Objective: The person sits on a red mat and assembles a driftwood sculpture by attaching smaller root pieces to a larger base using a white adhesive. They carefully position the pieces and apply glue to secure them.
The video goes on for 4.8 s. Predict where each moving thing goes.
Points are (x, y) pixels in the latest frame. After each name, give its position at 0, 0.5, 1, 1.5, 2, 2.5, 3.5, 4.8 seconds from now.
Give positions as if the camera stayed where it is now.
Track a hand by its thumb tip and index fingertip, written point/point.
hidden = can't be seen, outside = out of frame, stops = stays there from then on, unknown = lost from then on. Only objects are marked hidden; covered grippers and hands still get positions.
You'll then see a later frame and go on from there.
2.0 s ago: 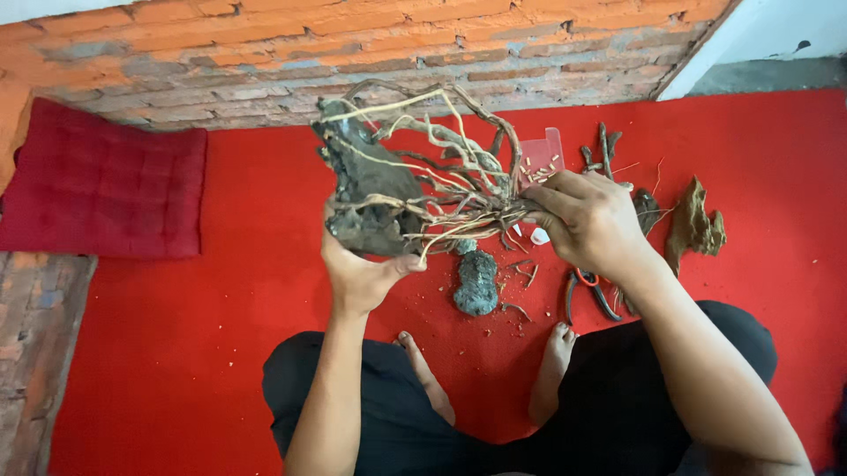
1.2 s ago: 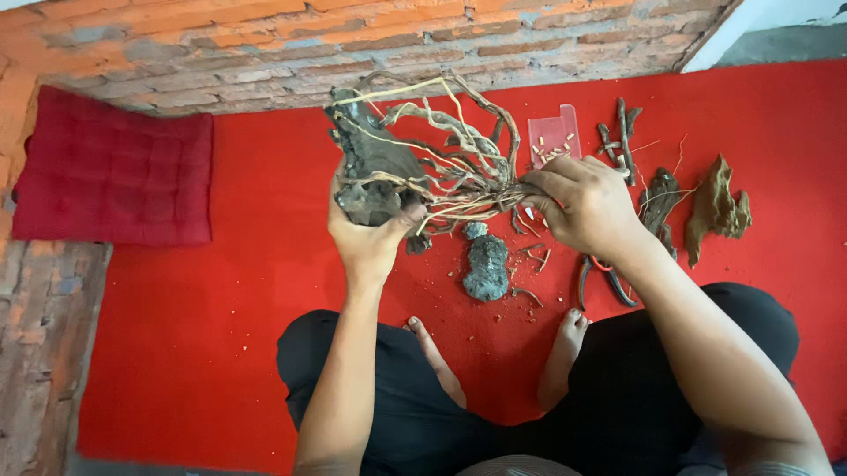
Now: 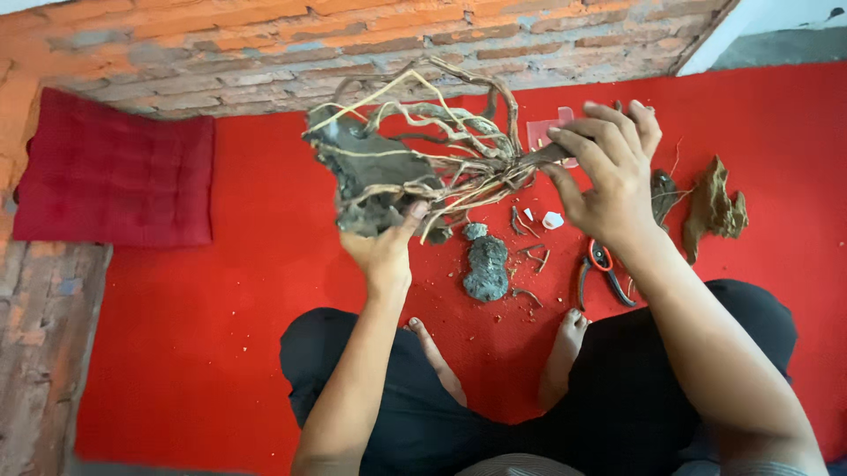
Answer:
driftwood root sculpture: (416, 159) (448, 156) (460, 190) (460, 192) (450, 186) (458, 182) (465, 185) (455, 177)
left hand: (423, 201)/(375, 181) (364, 206)/(382, 171) (398, 183)/(417, 183) (401, 186)/(419, 188) (429, 196)/(405, 197) (448, 194)/(402, 196) (457, 191)/(403, 196) (439, 211)/(400, 191)
right hand: (538, 161)/(551, 135) (571, 142)/(584, 123) (567, 146)/(564, 134) (580, 136)/(587, 120) (471, 206)/(472, 198) (476, 195)/(485, 190) (486, 188)/(502, 186) (490, 190)/(506, 193)

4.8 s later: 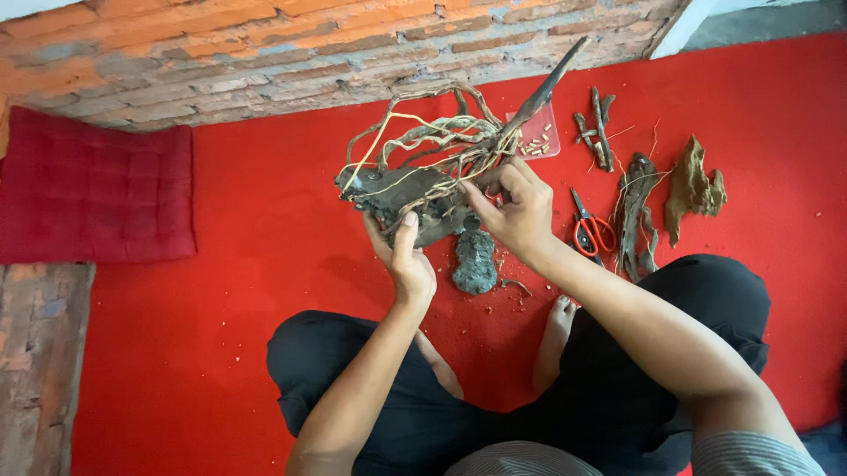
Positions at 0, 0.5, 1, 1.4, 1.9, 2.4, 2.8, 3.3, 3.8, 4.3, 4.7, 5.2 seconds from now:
driftwood root sculpture: (430, 172) (431, 172) (433, 179) (415, 177) (407, 170) (420, 171) (419, 170) (415, 168) (413, 167) (395, 161) (386, 168) (397, 171)
small white glue bottle: (536, 207) (536, 207) (536, 207) (536, 207) (536, 207) (536, 207) (536, 207) (536, 207) (536, 207) (536, 207) (536, 200) (569, 148)
left hand: (416, 207)/(376, 190) (416, 208)/(369, 205) (390, 199)/(387, 191) (365, 196)/(367, 189) (383, 204)/(347, 192) (416, 206)/(366, 186) (426, 211)/(370, 187) (425, 207)/(369, 181) (412, 202)/(361, 186) (394, 211)/(335, 188) (385, 220)/(323, 194) (380, 218)/(339, 185)
right hand: (465, 183)/(482, 184) (466, 181)/(479, 181) (521, 147)/(522, 153) (603, 104)/(599, 107) (503, 145)/(497, 147) (508, 146)/(507, 152) (512, 149)/(512, 156) (507, 154)/(507, 153) (510, 148)/(505, 147) (529, 217)/(553, 190) (531, 213)/(538, 204) (564, 158)/(581, 143)

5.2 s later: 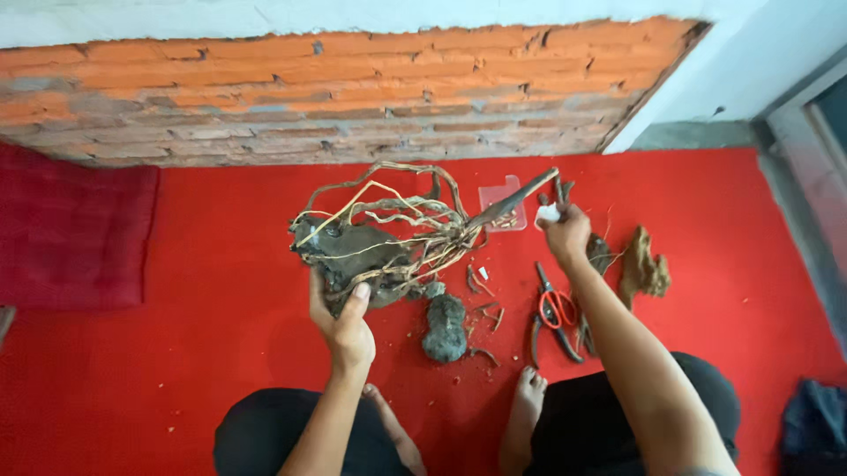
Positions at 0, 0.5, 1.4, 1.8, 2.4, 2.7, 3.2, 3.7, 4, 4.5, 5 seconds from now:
small white glue bottle: (547, 216) (580, 236) (498, 267) (495, 270) (493, 272) (492, 271) (497, 264) (497, 263) (496, 262) (505, 257) (504, 256)
left hand: (370, 284)/(330, 250) (383, 276)/(339, 244) (386, 275)/(338, 245) (384, 274)/(341, 245) (383, 274)/(338, 244) (383, 275)/(339, 245) (382, 276)/(338, 246) (381, 274)/(340, 245) (380, 276)/(339, 248) (377, 273)/(337, 246) (376, 269)/(332, 246)
right hand: (540, 220)/(555, 207) (562, 213)/(572, 193) (505, 239)/(508, 220) (503, 239)/(506, 222) (503, 239)/(506, 224) (502, 240)/(506, 222) (507, 235)/(511, 217) stops

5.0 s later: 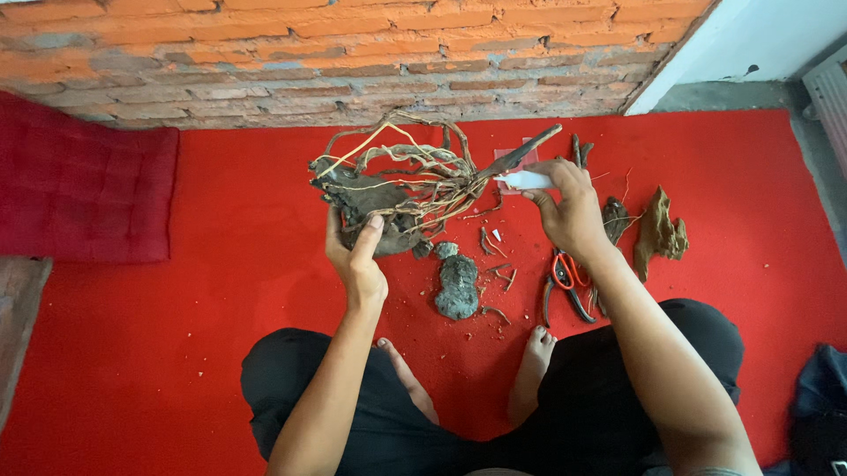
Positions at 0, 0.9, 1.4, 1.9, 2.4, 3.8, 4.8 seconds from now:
driftwood root sculpture: (396, 186) (390, 183) (398, 188) (396, 194) (408, 190) (389, 180) (483, 159)
small white glue bottle: (527, 180) (554, 162) (544, 165) (558, 157) (541, 221) hidden hidden
left hand: (389, 215)/(347, 192) (377, 220)/(342, 197) (353, 207)/(351, 199) (339, 206)/(345, 202) (340, 212)/(352, 201) (358, 210)/(349, 206) (524, 209)/(433, 204)
right hand: (524, 191)/(529, 173) (548, 171)/(561, 150) (538, 177)/(553, 155) (549, 164)/(569, 140) (532, 225)/(548, 219) (506, 200)/(515, 194) (532, 187)/(498, 184)

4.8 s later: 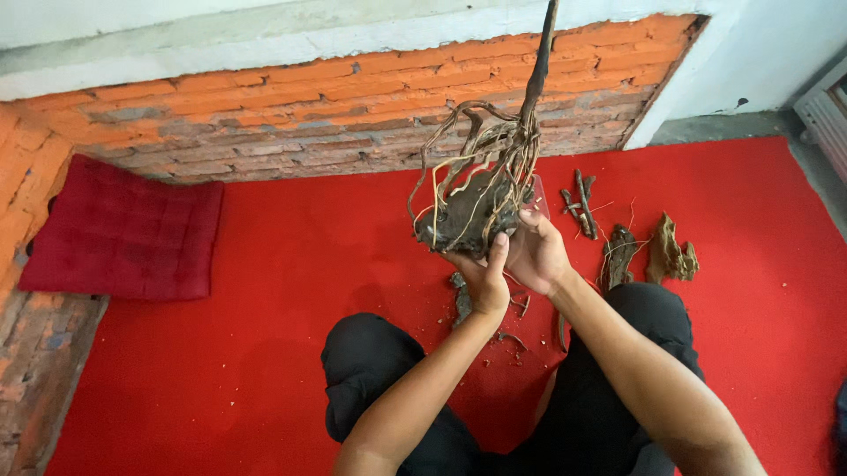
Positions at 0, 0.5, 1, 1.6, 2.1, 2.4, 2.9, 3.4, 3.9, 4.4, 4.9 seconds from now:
driftwood root sculpture: (479, 182) (493, 187) (503, 181) (522, 181) (510, 190) stops
left hand: (514, 220)/(439, 224) (508, 234)/(469, 216) (511, 235)/(479, 212) (555, 299)/(535, 289) (529, 251)/(523, 242) (526, 251)/(519, 240) (497, 228)/(482, 214) (487, 225)/(474, 212) (484, 224)/(470, 213) (482, 224)/(469, 214) (485, 223)/(478, 218)
right hand: (524, 204)/(495, 205) (525, 209)/(508, 199) (531, 209)/(530, 195) (559, 209)/(548, 198) (542, 213)/(537, 196) stops

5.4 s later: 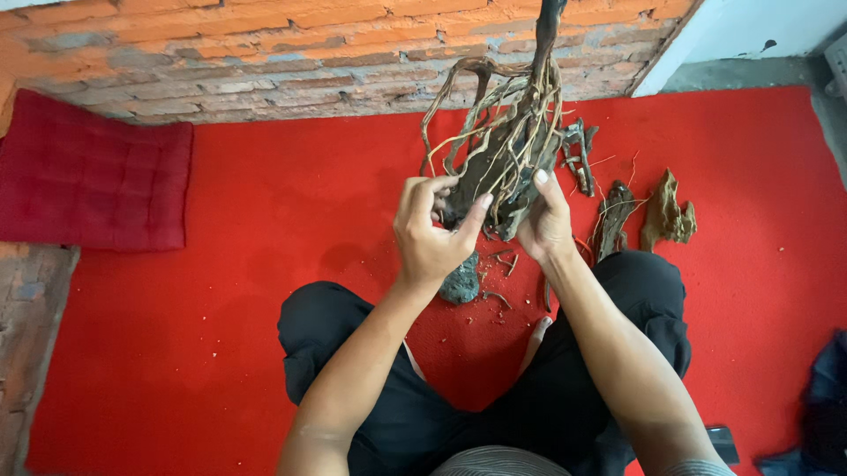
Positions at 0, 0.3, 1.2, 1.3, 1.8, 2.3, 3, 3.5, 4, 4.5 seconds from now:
driftwood root sculpture: (499, 145) (500, 145) (493, 169) (486, 170) (449, 181) (449, 183) (459, 181) (463, 179) (452, 177) (449, 182)
left hand: (486, 196)/(453, 179) (483, 205)/(445, 171) (418, 213)/(448, 196) (427, 206)/(448, 189) (416, 226)/(422, 206) (415, 232)/(413, 214) (426, 233)/(420, 216) (429, 238)/(424, 224) (415, 231)/(413, 207) (412, 238)/(417, 213)
right hand: (534, 172)/(531, 150) (538, 173)/(535, 149) (539, 184)/(522, 172) (531, 182)/(510, 169) (506, 182)/(506, 166) (502, 198)/(497, 192) (505, 210)/(502, 226) (500, 213)/(499, 227) (536, 198)/(529, 194) (507, 224)/(499, 213)

